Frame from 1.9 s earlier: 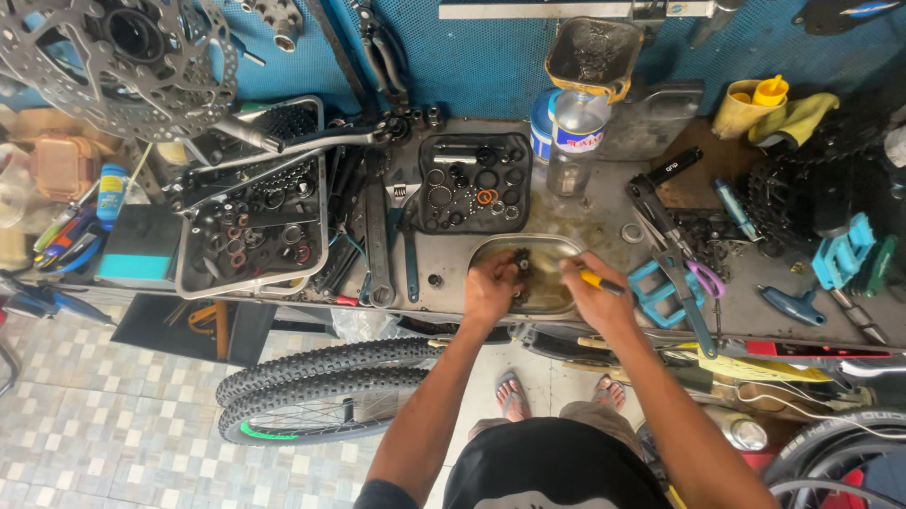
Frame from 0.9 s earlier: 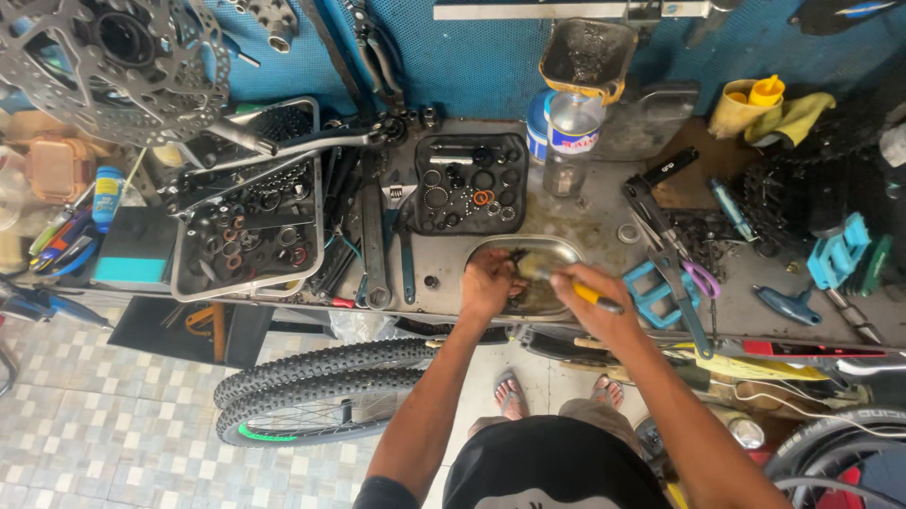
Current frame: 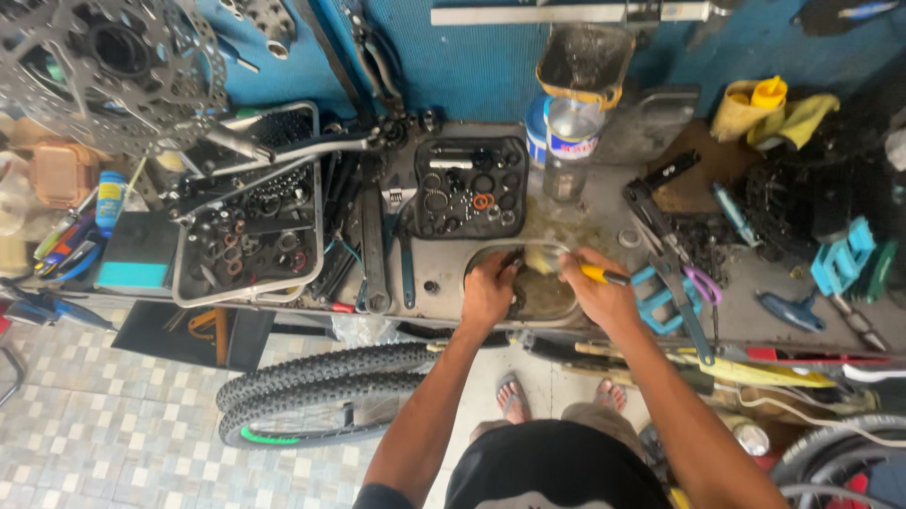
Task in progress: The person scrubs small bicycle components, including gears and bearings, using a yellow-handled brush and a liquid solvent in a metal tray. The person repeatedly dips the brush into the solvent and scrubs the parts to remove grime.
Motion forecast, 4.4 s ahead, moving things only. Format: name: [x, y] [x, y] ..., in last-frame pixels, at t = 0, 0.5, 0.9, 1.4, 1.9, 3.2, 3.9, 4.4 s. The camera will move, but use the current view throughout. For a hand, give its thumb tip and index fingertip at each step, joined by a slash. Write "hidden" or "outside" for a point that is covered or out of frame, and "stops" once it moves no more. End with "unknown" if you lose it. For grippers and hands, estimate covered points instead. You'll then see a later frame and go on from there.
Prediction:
yellow-handled brush: [582, 270] [577, 281] [572, 268] [575, 270] [558, 281] [552, 300] stops
purple-handled scissors: [695, 273] [695, 273] [695, 273] [695, 273] [695, 273] [559, 301] [565, 301] [567, 303]
left hand: [513, 268]/[510, 254] [510, 266]/[503, 255] [512, 267]/[509, 256] [508, 267]/[503, 253] [502, 263]/[502, 258] [502, 269]/[503, 257] [500, 267]/[508, 263] [494, 260]/[495, 252]
right hand: [563, 255]/[563, 262] [560, 275]/[555, 264] [552, 265]/[550, 261] [549, 260]/[550, 252] [546, 292]/[549, 267] [570, 316]/[573, 305] [568, 314]/[568, 302] [577, 317]/[582, 309]

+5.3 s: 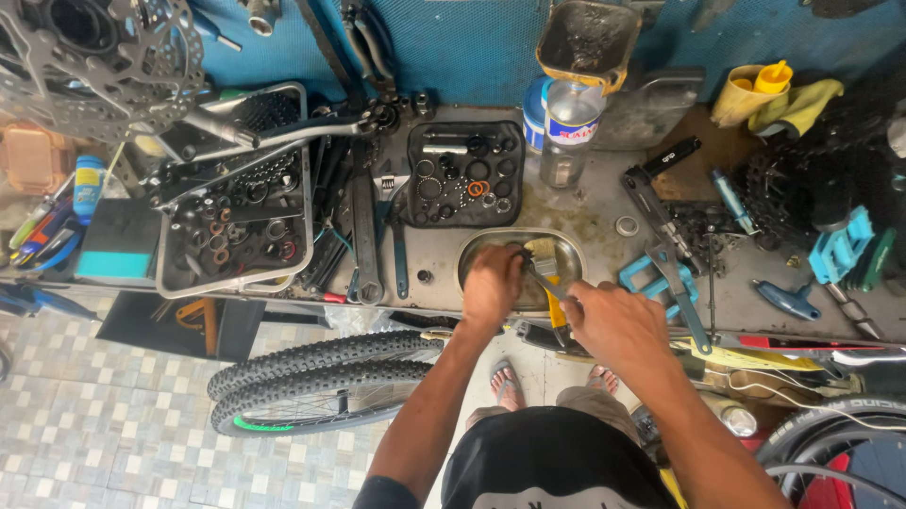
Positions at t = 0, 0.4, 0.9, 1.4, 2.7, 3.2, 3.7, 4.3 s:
purple-handled scissors: [562, 294] [599, 287] [580, 300] [556, 300] [556, 300] [578, 295] [562, 300] [568, 305]
small black toothed pulley wheel: [522, 257] [473, 264] hidden hidden hidden hidden hidden hidden
small black toothed pulley wheel: [507, 287] [507, 287] [502, 269] [514, 265] [510, 254] [512, 255] [514, 255] [511, 265]
left hand: [516, 259]/[516, 249] [467, 255]/[468, 244] [506, 272]/[498, 256] [502, 265]/[505, 252] [499, 258]/[500, 248] [495, 264]/[501, 255] [504, 267]/[502, 249] [505, 274]/[500, 260]
right hand: [567, 305]/[576, 302] [613, 301]/[617, 292] [585, 318]/[577, 287] [564, 318]/[557, 291] [568, 319]/[560, 290] [586, 313]/[579, 282] [571, 320]/[564, 293] [572, 321]/[565, 298]

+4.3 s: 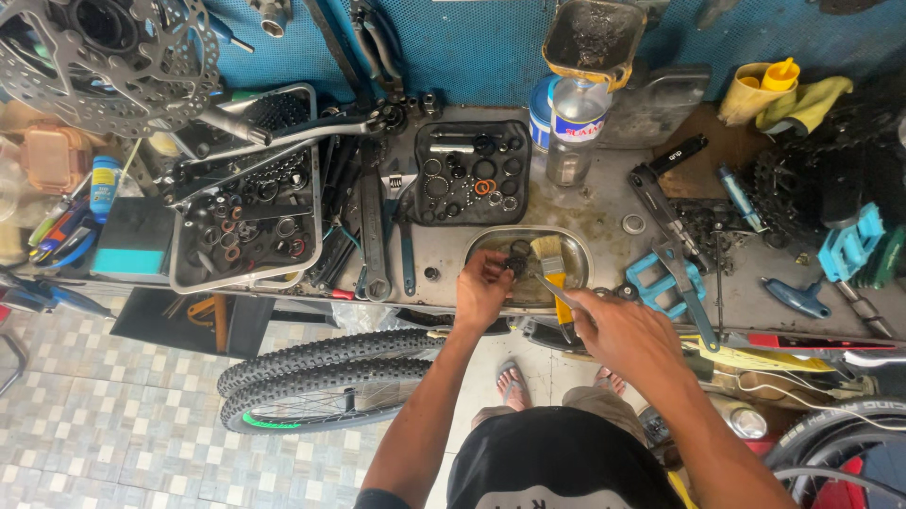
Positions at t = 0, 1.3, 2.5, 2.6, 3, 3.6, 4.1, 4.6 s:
yellow-handled brush: [558, 287] [553, 263] [571, 263] [564, 263] [578, 269] [566, 279] [566, 288] [567, 271]
purple-handled scissors: [572, 303] [656, 268] stops
small black toothed pulley wheel: [515, 263] [492, 260] [507, 260] [507, 261] [505, 261] [503, 266] hidden hidden
left hand: [510, 273]/[505, 258] [491, 267]/[484, 250] [504, 266]/[500, 251] [509, 265]/[508, 253] [495, 263]/[495, 247] [499, 268]/[497, 259] [504, 270]/[506, 261] [514, 270]/[522, 270]
right hand: [576, 319]/[569, 296] [570, 295]/[554, 268] [562, 250]/[563, 265] [557, 255]/[557, 269] [563, 267]/[572, 267] [549, 276]/[557, 274] [550, 287]/[556, 275] [552, 264]/[552, 267]

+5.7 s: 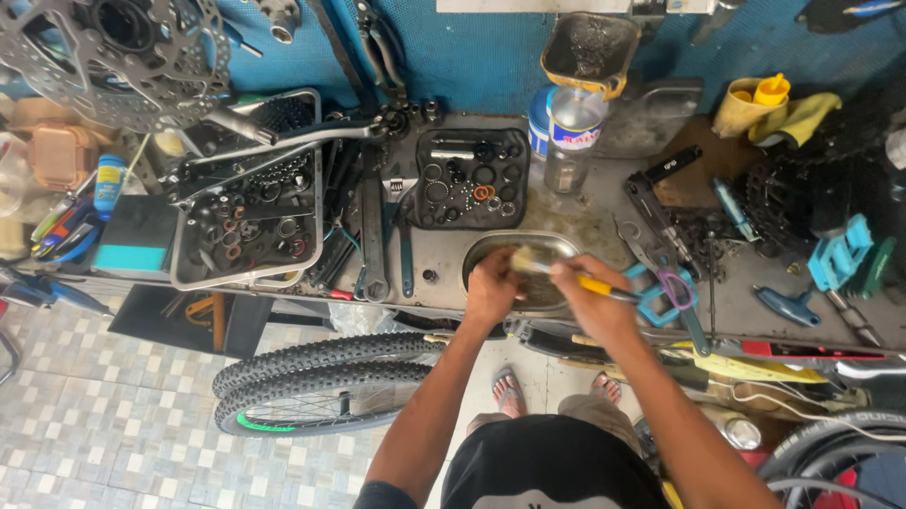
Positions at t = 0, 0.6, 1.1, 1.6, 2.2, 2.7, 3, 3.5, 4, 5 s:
yellow-handled brush: [576, 277] [586, 282] [562, 290] [586, 271] [581, 273] [584, 285] [566, 289] [587, 278] [579, 277] [567, 280]
left hand: [515, 272]/[518, 248] [513, 268]/[512, 254] [506, 261]/[502, 253] [514, 277]/[511, 243] [512, 269]/[507, 254] [511, 267]/[509, 254] [504, 259]/[510, 252] [504, 265]/[497, 251] [502, 264]/[508, 257] [491, 253]/[493, 251]
right hand: [559, 272]/[560, 268] [562, 266]/[560, 278] [546, 288]/[553, 279] [564, 269]/[567, 270] [558, 265]/[561, 259] [570, 263]/[568, 272] [558, 296]/[556, 277] [563, 270]/[568, 271] [556, 276]/[559, 273] [548, 279]/[546, 275]

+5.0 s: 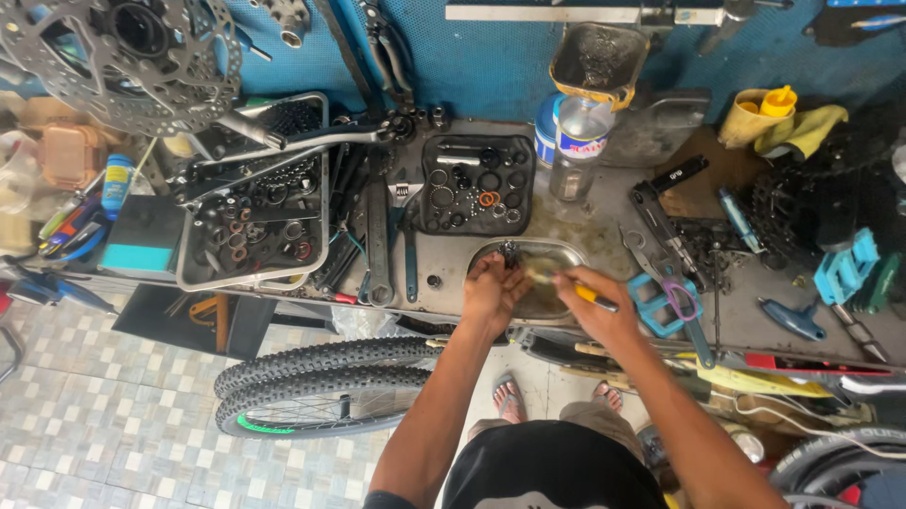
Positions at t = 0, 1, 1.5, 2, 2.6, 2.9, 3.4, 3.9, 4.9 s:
yellow-handled brush: [576, 288] [589, 296] [592, 277] [589, 281] [588, 292] [574, 285] [573, 296] [588, 291] [572, 302]
small black toothed pulley wheel: [510, 256] [507, 254] [520, 264] [523, 260] [522, 266] [514, 262] [525, 263] [520, 279] [523, 262]
left hand: [499, 260]/[501, 257] [496, 255]/[503, 250] [519, 272]/[519, 260] [519, 269]/[513, 257] [512, 271]/[516, 260] [513, 277]/[516, 252] [513, 276]/[516, 263] [511, 273]/[523, 261] [514, 269]/[514, 262]
right hand: [556, 287]/[555, 282] [572, 292]/[565, 288] [570, 274]/[569, 268] [571, 263]/[569, 268] [578, 292]/[583, 286] [564, 272]/[558, 274] [561, 295]/[560, 280] [577, 296]/[581, 285] [551, 290]/[555, 289]

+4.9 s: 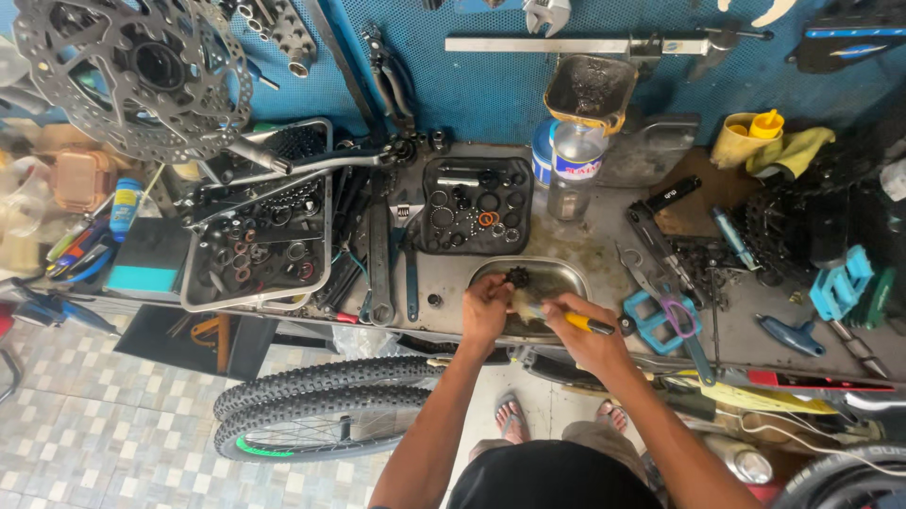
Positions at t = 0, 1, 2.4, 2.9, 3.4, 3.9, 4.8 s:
yellow-handled brush: [566, 315] [575, 300] [593, 298] [596, 289] [581, 282] [568, 301] [621, 323]
left hand: [510, 284]/[509, 277] [507, 281]/[505, 273] [508, 283]/[507, 272] [516, 294]/[517, 267] [516, 288]/[513, 272] [511, 282]/[511, 265] [529, 277]/[529, 262]
right hand: [546, 304]/[550, 303] [554, 291]/[555, 296] [575, 288]/[574, 287] [577, 283]/[576, 288] [556, 274]/[562, 275] [547, 292]/[553, 287] [602, 301]/[604, 303]

